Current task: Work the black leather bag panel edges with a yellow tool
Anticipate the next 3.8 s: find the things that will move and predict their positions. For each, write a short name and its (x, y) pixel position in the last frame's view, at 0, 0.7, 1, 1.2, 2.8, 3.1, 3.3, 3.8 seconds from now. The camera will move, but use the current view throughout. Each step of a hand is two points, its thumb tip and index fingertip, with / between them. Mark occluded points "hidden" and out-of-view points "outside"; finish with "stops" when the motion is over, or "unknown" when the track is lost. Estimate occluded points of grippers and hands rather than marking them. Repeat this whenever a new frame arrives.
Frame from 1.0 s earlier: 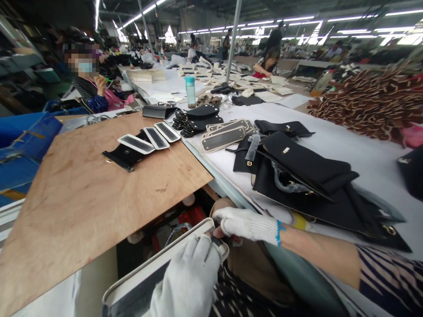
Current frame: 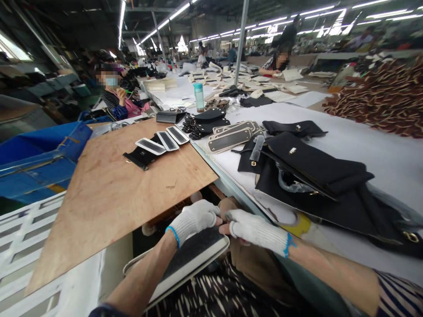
black leather bag with white-edged panel: (184, 259) (180, 259) (179, 259) (175, 262) (173, 262) (165, 267) (172, 264) (185, 254)
left hand: (218, 224)/(220, 228) (214, 220)/(217, 221) (215, 221)/(214, 210) (203, 245)/(202, 234) (146, 269)/(157, 254) unknown

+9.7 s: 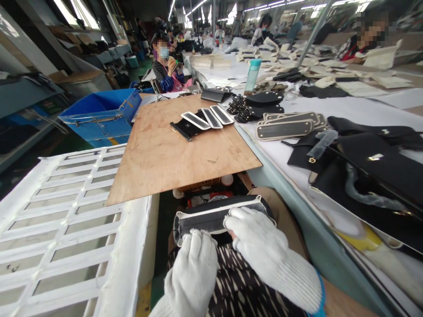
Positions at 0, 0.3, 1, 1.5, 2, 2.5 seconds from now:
right hand: (236, 228)/(232, 236) (239, 227)/(233, 232) (240, 256)/(224, 240) (244, 252)/(228, 238) (258, 235)/(250, 234) (263, 234)/(257, 233)

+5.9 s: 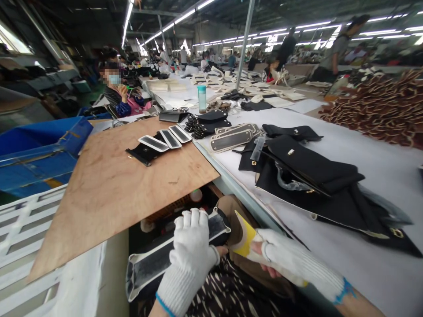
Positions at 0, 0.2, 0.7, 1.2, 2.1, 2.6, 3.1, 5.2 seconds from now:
yellow scraper tool: (259, 249) (246, 244) (245, 243) (244, 243) (241, 240) (236, 250) (236, 244) (264, 235)
left hand: (223, 248)/(202, 212) (220, 245)/(203, 213) (216, 237)/(205, 219) (213, 239)/(204, 217) (218, 242)/(203, 215) (208, 241)/(204, 215) (212, 240)/(205, 216) (211, 281)/(229, 252)
right hand: (250, 245)/(259, 262) (237, 238)/(242, 249) unknown

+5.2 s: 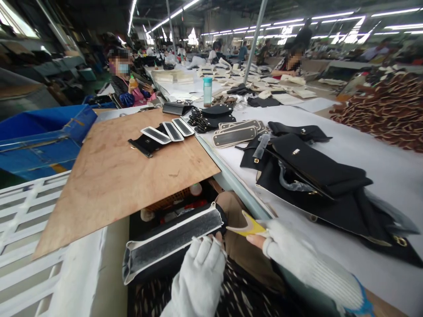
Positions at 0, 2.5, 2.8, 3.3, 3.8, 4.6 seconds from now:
yellow scraper tool: (262, 232) (220, 221) (241, 212) (222, 199) (219, 199) (220, 203)
left hand: (205, 271)/(224, 246) (209, 268)/(225, 239) (212, 263)/(227, 240) (216, 256)/(224, 244) (213, 255)/(198, 205) (219, 250)/(205, 213)
right hand: (252, 236)/(249, 232) (237, 212)/(234, 214) (239, 211)/(248, 212) (214, 194)/(224, 194) (199, 187)/(213, 188) (200, 196)/(212, 194)

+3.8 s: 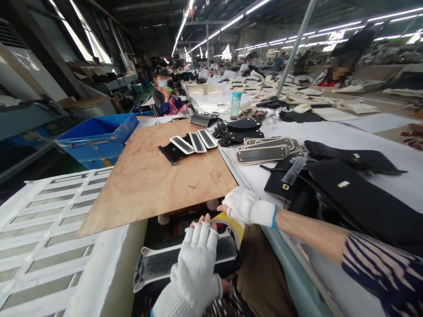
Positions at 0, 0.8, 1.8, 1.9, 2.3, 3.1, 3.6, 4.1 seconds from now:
black leather bag with white-edged panel: (188, 261) (187, 265) (185, 262) (184, 262) (182, 263) (189, 259) (175, 271) (167, 270)
yellow scraper tool: (235, 224) (237, 229) (245, 234) (244, 233) (241, 234) (237, 232) (211, 231) (160, 238)
left hand: (222, 288)/(212, 225) (230, 286)/(218, 235) (223, 287)/(224, 239) (226, 281)/(228, 237) (227, 269)/(233, 239) (235, 281)/(232, 243) (153, 286)/(157, 281) (121, 258)/(125, 270)
right hand: (215, 206)/(230, 209) (215, 215)/(229, 216) (239, 209)/(249, 222) (239, 210)/(248, 223) (234, 210)/(245, 221) (224, 210)/(235, 222) (194, 213)/(207, 220) (133, 236)/(157, 225)

